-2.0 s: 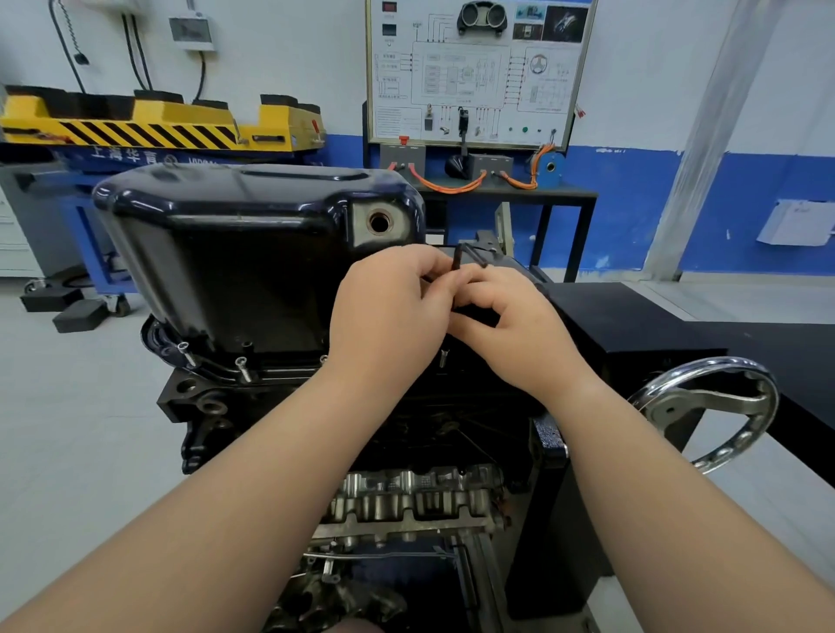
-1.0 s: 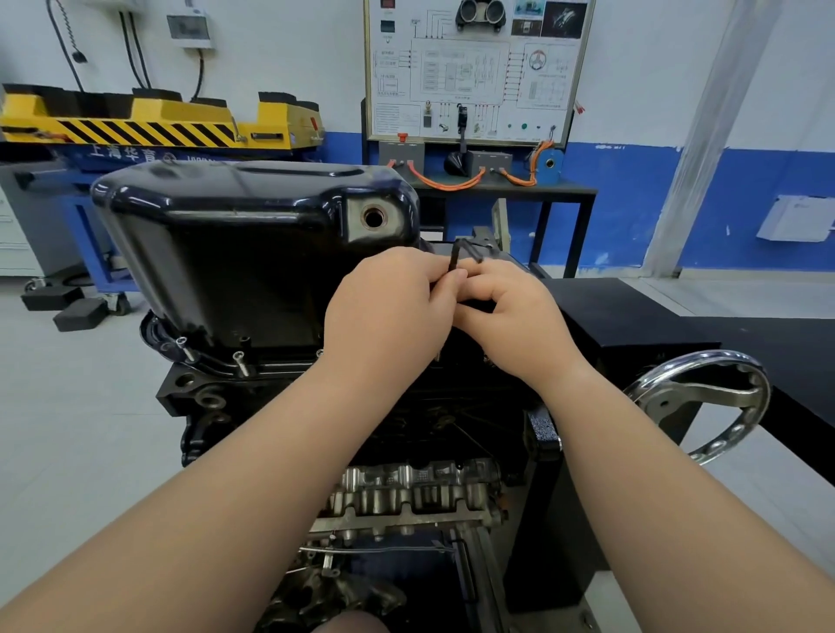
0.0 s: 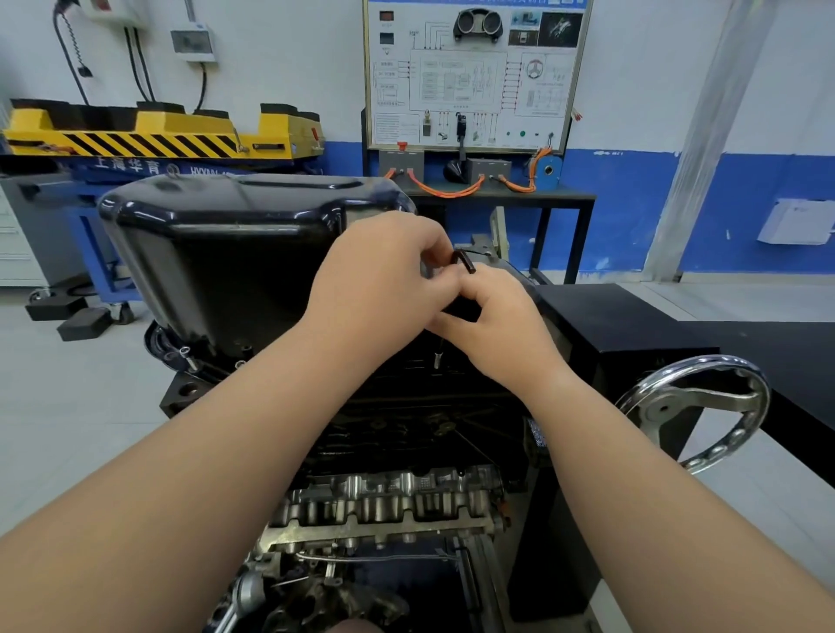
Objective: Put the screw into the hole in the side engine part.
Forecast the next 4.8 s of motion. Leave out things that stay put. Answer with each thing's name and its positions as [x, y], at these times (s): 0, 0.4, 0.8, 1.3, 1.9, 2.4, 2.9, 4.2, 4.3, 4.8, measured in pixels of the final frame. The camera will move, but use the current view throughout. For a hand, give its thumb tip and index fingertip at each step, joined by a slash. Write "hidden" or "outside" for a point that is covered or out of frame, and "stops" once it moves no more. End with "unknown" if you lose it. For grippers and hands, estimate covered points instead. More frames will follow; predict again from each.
black L-shaped hex key: [459, 260] [448, 262] [451, 268] [446, 272] [440, 278] [446, 278] [455, 281] [457, 282] [452, 283] [448, 283]
left hand: [456, 257]/[453, 258] [456, 268]/[448, 275] [457, 276]/[456, 280] [456, 288]/[459, 280] [449, 295]/[455, 294] [453, 297]/[464, 290] [457, 294]/[469, 291] [456, 296]/[475, 288] [461, 296]/[464, 287] [456, 292]/[465, 295]
right hand: [414, 312]/[425, 310] [440, 299]/[426, 290] [431, 300]/[435, 300] [427, 308]/[424, 303] [427, 313]/[439, 322] [434, 313]/[431, 317] [438, 318]/[422, 310] [439, 315]/[430, 317] stops

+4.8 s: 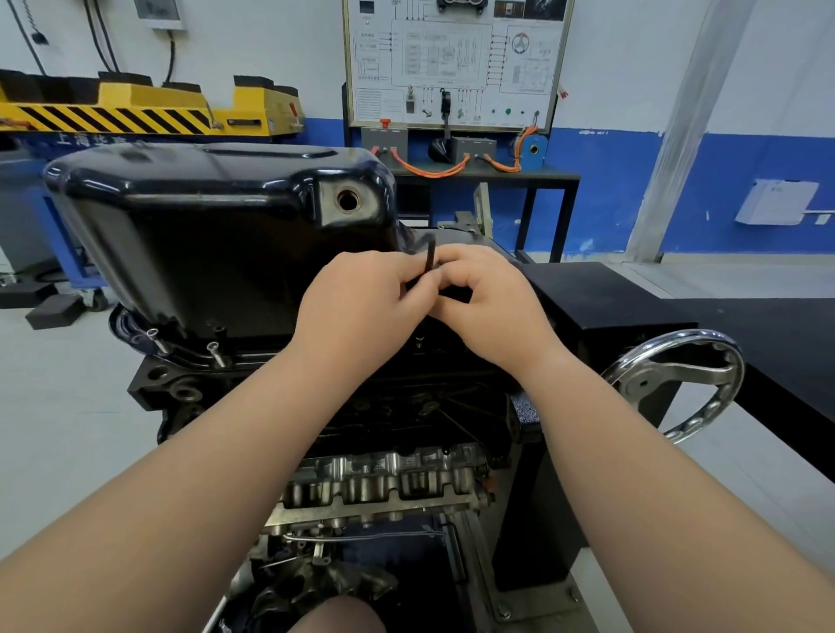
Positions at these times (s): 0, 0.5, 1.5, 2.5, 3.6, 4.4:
black L-shaped hex key: [429, 258] [425, 251] [423, 253] [432, 254] [425, 243] [379, 248]
left hand: [437, 267]/[446, 270] [427, 264]/[435, 277] [428, 257]/[438, 256] [441, 260]/[448, 255] [434, 239]/[429, 241] [302, 227]/[318, 215]
right hand: [417, 290]/[411, 290] [416, 287]/[406, 290] [410, 289]/[404, 289] [410, 290]/[413, 292] [408, 293]/[411, 286] [356, 271]/[351, 257]

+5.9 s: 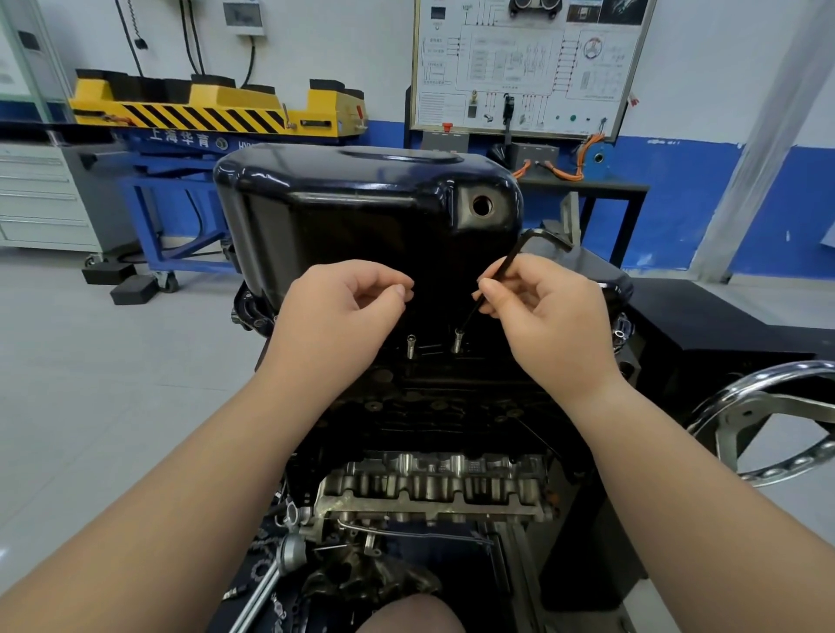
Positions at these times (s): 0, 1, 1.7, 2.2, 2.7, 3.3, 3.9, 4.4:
black L-shaped hex key: [502, 270] [479, 249] [471, 249] [474, 243] [466, 251] [461, 251] [469, 257] [467, 247]
left hand: [396, 286]/[424, 281] [481, 252]/[471, 235] [486, 258]/[470, 258] [476, 268]/[478, 266] [488, 279]/[468, 276] [460, 282]/[462, 295] [490, 282]/[462, 279] [461, 281]/[462, 288]
right hand: [486, 279]/[475, 278] [461, 271]/[459, 294] [465, 290]/[453, 291] [488, 204]/[468, 166] [472, 217]/[445, 210] [461, 230]/[456, 226] [464, 216]/[450, 223] [472, 249]/[461, 256]

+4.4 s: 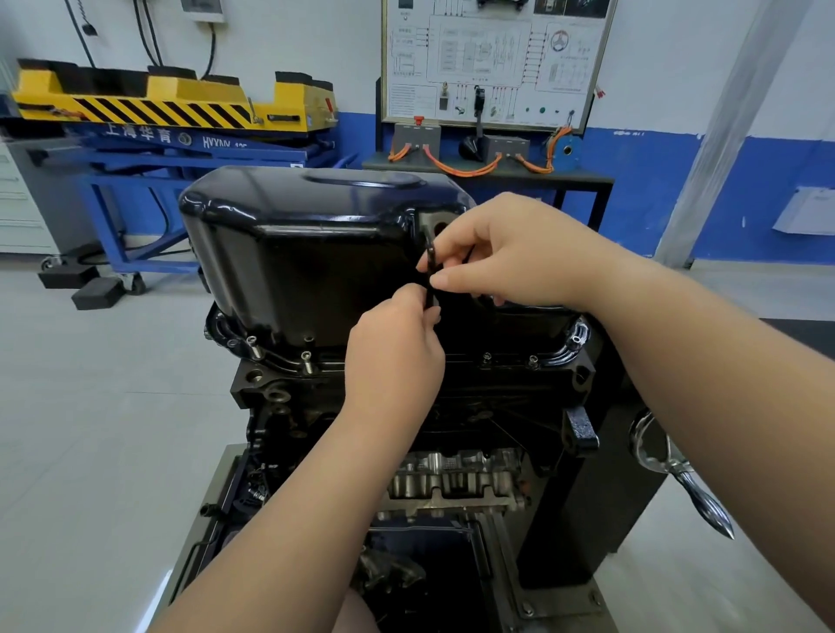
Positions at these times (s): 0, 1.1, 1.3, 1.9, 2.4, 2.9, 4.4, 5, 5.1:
black L-shaped hex key: [431, 271] [434, 290] [434, 290] [446, 291] [439, 292] [447, 292] [437, 292] stops
left hand: [427, 301]/[429, 307] [445, 320]/[438, 324] [438, 323]/[425, 330] [436, 321]/[433, 328] [437, 328]/[438, 329] [439, 326]/[442, 318] [429, 327]/[442, 338] [427, 324]/[438, 321] [434, 323]/[441, 318]
right hand: [435, 276]/[424, 284] [422, 303]/[417, 303] [413, 309]/[436, 314] [419, 304]/[445, 316] [420, 306]/[439, 320] [423, 308]/[441, 323] [429, 311]/[415, 298] [429, 310]/[413, 299] [428, 308]/[419, 309]

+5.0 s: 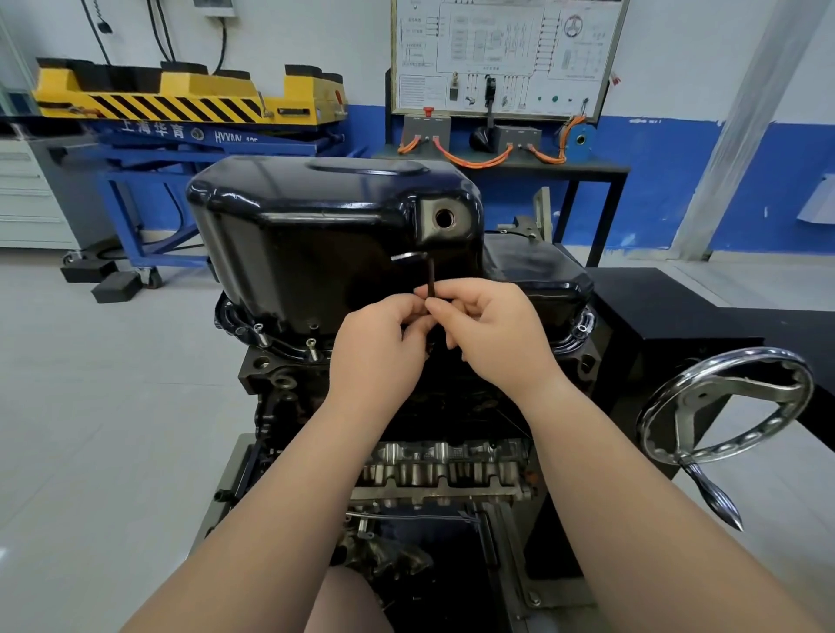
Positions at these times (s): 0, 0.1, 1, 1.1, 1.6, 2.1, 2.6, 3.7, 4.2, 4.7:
black L-shaped hex key: [431, 279] [433, 277] [434, 283] [431, 279] [443, 280] [445, 280] [444, 277] [452, 285] [428, 279] [451, 302]
left hand: [430, 311]/[440, 309] [436, 310]/[444, 306] [429, 314]/[436, 317] [426, 313]/[438, 327] [432, 315]/[441, 327] [439, 309]/[442, 324] [438, 309]/[438, 321] [437, 316]/[440, 335] [341, 305]/[358, 294] [360, 323]/[378, 318]
right hand: [431, 297]/[415, 286] [431, 295]/[421, 296] [422, 298]/[420, 297] [427, 297]/[410, 285] [423, 301]/[420, 295] [423, 297]/[433, 305] [420, 299]/[443, 309] [433, 298]/[448, 320] [419, 281]/[407, 258] [453, 290]/[442, 265]

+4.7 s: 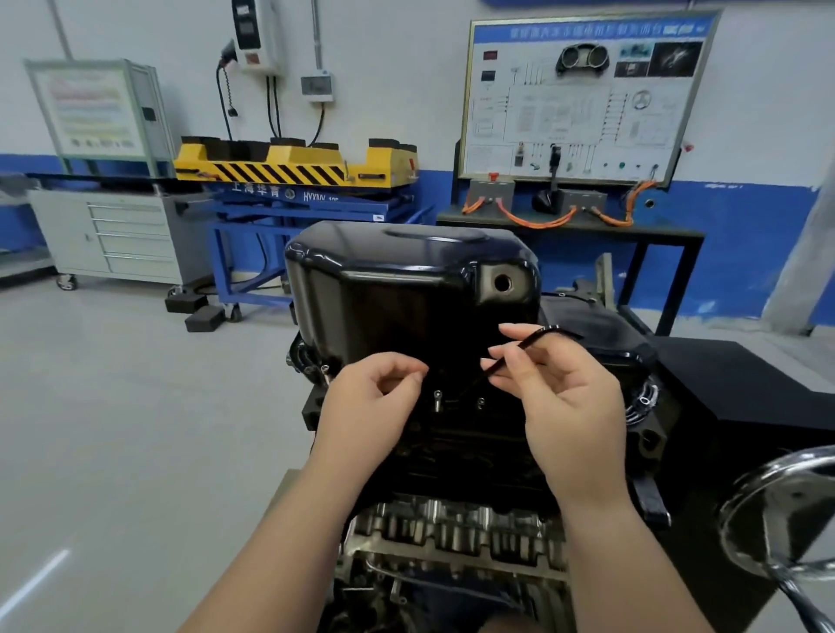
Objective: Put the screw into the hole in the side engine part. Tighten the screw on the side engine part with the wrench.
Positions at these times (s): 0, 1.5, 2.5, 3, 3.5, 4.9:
black L-shaped hex key: [505, 360] [454, 331] [447, 345] [455, 347] [463, 351] [458, 339]
left hand: [417, 372]/[434, 369] [449, 357]/[460, 364] [446, 371]/[457, 369] [447, 373]/[457, 377] [443, 374]/[453, 391] [443, 371]/[450, 369]
right hand: [507, 349]/[498, 325] [431, 338]/[436, 350] [432, 362]/[422, 348] [436, 358]/[423, 342] [435, 365]/[425, 345] [427, 359]/[423, 358]

